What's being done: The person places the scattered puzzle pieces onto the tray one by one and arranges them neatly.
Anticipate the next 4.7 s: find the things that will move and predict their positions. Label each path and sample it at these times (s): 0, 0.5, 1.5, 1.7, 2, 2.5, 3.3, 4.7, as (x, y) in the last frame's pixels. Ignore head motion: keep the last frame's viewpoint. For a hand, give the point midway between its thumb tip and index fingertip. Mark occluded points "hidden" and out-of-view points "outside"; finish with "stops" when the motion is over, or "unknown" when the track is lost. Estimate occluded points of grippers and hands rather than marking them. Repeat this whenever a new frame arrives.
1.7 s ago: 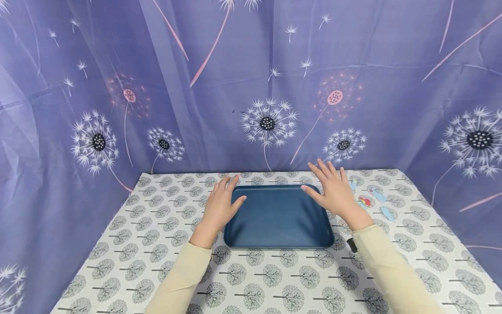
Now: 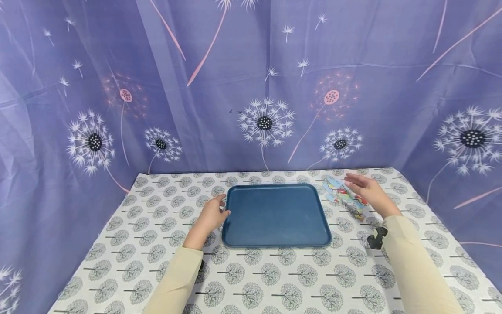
green and red puzzle piece: (343, 196) (343, 196) (343, 196) (342, 197) (342, 196) (340, 196) (322, 182) (277, 183)
left hand: (230, 203) (228, 206) (228, 213) stops
right hand: (349, 177) (350, 185) (346, 194) (345, 196) (345, 197) (345, 192) (327, 179) (283, 181)

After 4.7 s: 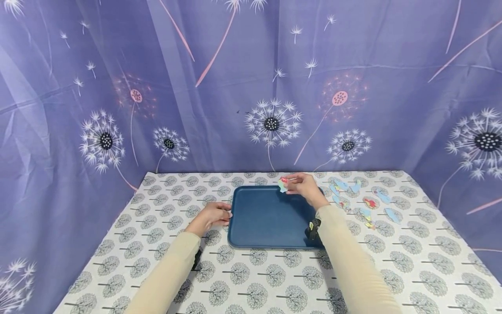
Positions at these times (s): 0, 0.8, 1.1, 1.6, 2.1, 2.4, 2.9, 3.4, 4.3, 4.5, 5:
green and red puzzle piece: (283, 184) (251, 189) (243, 194) stops
right hand: (289, 182) (255, 188) (248, 191) (247, 196) (247, 196) (247, 195) (249, 189) (268, 181) (317, 172) (327, 175) (341, 189)

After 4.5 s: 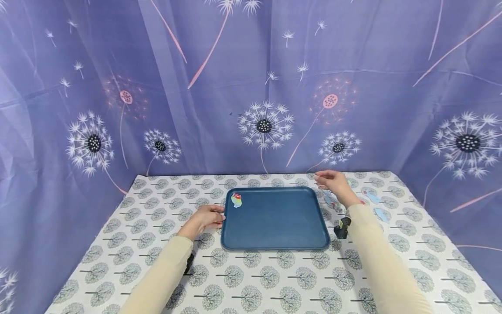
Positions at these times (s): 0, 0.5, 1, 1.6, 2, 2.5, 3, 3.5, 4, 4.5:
narrow blue, white and red puzzle piece: (329, 201) (329, 201) (329, 201) (332, 201) (333, 200) (325, 194) (306, 190) (287, 190) (270, 191) (256, 194)
right hand: (319, 176) (333, 190) (336, 203) (336, 202) (337, 199) (330, 191) (311, 186) (291, 185) (274, 187) (260, 191)

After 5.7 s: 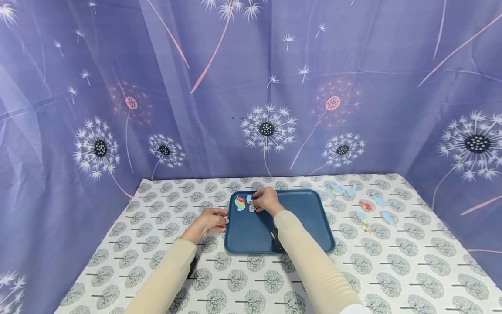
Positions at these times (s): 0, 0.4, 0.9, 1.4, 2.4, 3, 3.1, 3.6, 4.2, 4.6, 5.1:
right hand: (255, 200) (255, 200) (263, 190) (282, 180) (331, 180) (337, 189) (337, 190) (335, 192) (335, 193) (335, 193) (335, 189)

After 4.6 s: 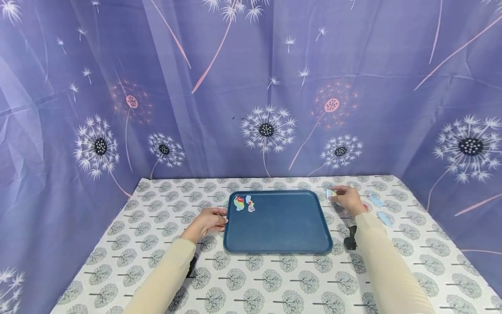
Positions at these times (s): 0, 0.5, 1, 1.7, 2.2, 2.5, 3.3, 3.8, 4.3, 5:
small blue and yellow puzzle piece: (330, 193) (330, 193) (320, 186) (294, 186) (273, 191) (265, 195) (260, 200) stops
right hand: (333, 194) (333, 190) (325, 184) (298, 183) (277, 189) (269, 193) (264, 197) (266, 196) (277, 186) (312, 176)

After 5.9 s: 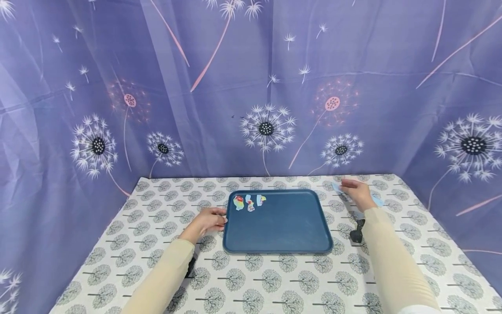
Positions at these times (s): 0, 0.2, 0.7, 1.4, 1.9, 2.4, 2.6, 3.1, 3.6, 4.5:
light blue puzzle piece: (336, 187) (336, 187) (338, 188) (339, 188) (332, 187) (318, 183) (312, 184) (294, 188) (280, 193) (273, 200)
right hand: (344, 183) (343, 186) (341, 187) (344, 184) (338, 181) (324, 179) (317, 180) (299, 184) (284, 189) (276, 196)

